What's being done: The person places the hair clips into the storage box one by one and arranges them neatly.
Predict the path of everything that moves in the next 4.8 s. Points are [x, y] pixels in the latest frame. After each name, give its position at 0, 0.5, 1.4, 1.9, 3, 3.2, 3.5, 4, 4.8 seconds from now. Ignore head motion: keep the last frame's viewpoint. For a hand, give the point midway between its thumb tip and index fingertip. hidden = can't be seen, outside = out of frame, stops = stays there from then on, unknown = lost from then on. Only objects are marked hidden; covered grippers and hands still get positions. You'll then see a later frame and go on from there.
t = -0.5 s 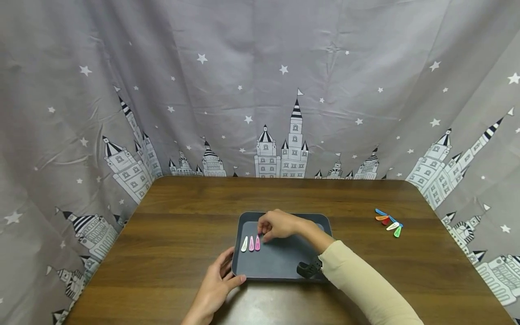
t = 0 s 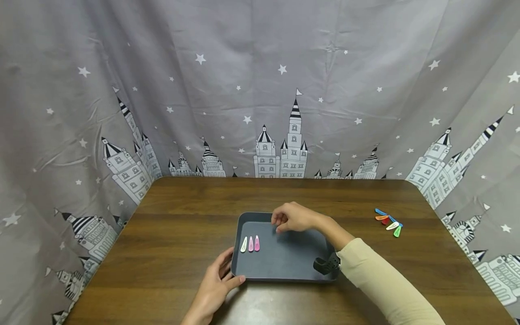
green hair clip: [398, 231] [398, 231] [398, 231] [398, 231] [398, 231] [396, 234] [401, 229] [408, 228] [375, 218]
right hand: [266, 228] [281, 220] [318, 212] [343, 209] [390, 227] [389, 228] [390, 227] [393, 225] [361, 215]

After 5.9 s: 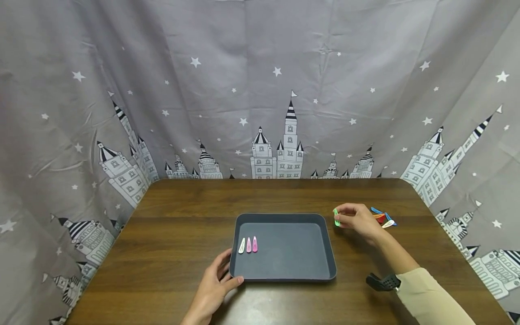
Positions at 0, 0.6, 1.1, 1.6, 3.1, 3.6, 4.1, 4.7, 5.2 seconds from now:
green hair clip: [336, 218] [312, 217] [292, 220] [275, 221] [262, 242] stops
right hand: [325, 215] [301, 215] [280, 217] [264, 219] [252, 240] [251, 240] [253, 238] [263, 231] [278, 221]

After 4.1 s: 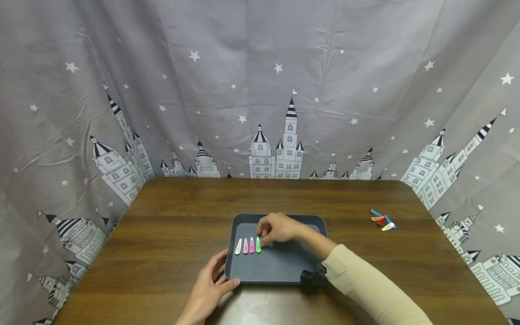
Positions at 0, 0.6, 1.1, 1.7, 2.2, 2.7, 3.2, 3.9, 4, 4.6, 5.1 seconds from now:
right hand: [250, 239] [260, 232] [277, 222] [292, 218] [315, 213] [341, 209] [360, 212] [375, 225] stops

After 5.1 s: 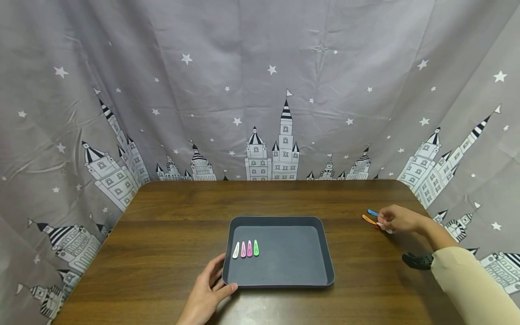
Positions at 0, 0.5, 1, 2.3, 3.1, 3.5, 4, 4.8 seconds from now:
white hair clip: [384, 227] [369, 224] [351, 220] [296, 226] [268, 244] [264, 248] stops
right hand: [371, 227] [356, 222] [339, 217] [285, 224] [258, 241] [254, 244] stops

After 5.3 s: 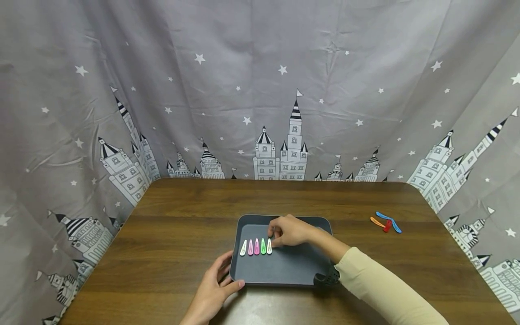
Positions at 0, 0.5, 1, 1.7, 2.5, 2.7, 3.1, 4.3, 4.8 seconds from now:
right hand: [261, 240] [270, 234] [281, 228] [306, 219] [333, 211] [340, 211] [355, 212] [368, 222] [368, 223]

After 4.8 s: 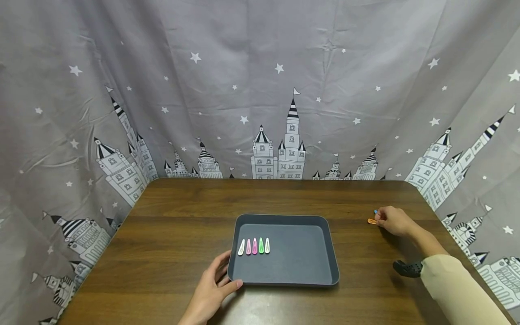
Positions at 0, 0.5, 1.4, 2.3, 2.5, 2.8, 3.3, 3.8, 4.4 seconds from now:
orange hair clip: [373, 221] [373, 220] [367, 214] [344, 212] [336, 214] [327, 215] [314, 219] [300, 224] [285, 233]
right hand: [366, 221] [366, 221] [360, 216] [337, 213] [330, 213] [320, 214] [306, 216] [292, 221] [277, 229]

